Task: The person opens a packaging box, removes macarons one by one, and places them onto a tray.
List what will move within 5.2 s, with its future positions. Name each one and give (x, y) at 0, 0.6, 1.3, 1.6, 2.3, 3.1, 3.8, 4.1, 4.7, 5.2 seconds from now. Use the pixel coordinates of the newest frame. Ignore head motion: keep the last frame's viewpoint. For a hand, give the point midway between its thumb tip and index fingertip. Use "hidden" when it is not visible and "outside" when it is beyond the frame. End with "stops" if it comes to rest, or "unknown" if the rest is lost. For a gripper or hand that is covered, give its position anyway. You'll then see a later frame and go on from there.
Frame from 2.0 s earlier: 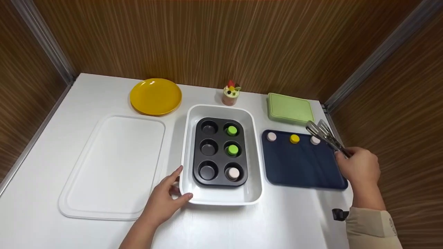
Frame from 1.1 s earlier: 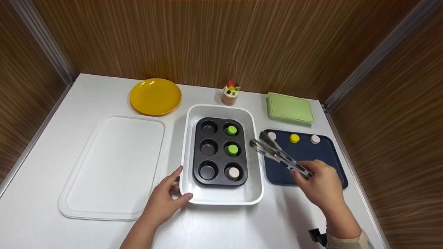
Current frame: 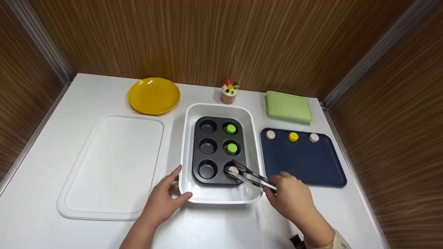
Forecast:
metal tongs: (251, 177) (250, 177) (255, 176) (262, 174) (284, 168) (297, 175) (295, 182) (294, 183) (296, 174) (289, 163)
pale pink macaron: (233, 171) (233, 171) (234, 167) (239, 163) (264, 153) (278, 159) (275, 167) stops
right hand: (272, 188) (270, 190) (274, 187) (281, 185) (300, 181) (314, 188) (310, 194) (309, 194) (312, 187) (305, 177)

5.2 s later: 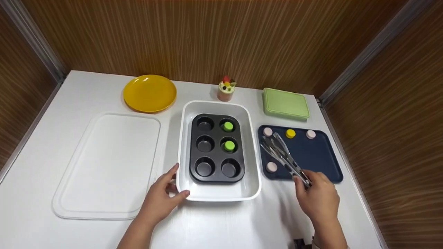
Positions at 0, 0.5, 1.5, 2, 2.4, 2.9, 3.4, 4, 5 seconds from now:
metal tongs: (287, 160) (270, 149) (247, 151) (245, 151) (243, 152) (242, 152) (245, 150) (256, 148) (312, 160)
green macaron: (229, 145) (229, 145) (229, 145) (229, 145) (229, 146) (229, 145) (231, 143) (241, 136) (297, 141)
right hand: (302, 173) (287, 163) (263, 161) (261, 161) (258, 163) (258, 163) (261, 161) (274, 161) (330, 174)

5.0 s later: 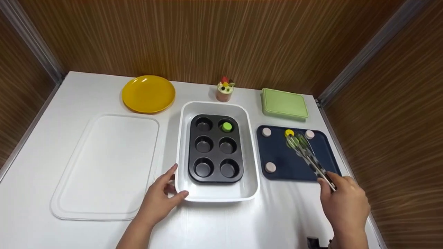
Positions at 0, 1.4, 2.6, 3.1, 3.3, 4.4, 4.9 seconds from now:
metal tongs: (311, 160) (313, 182) (286, 125) (257, 116) (245, 122) (238, 129) (237, 129)
green macaron: (296, 141) (298, 168) stops
right hand: (328, 174) (328, 194) (302, 138) (273, 128) (260, 133) (253, 138) (251, 138)

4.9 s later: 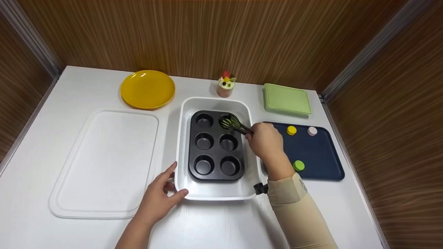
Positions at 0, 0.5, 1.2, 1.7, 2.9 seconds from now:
metal tongs: (239, 126) (239, 125) (254, 126) (298, 135) (342, 166)
green macaron: (228, 123) (227, 121) (239, 118) (280, 121) (328, 154)
right hand: (253, 135) (253, 134) (270, 135) (314, 144) (359, 179)

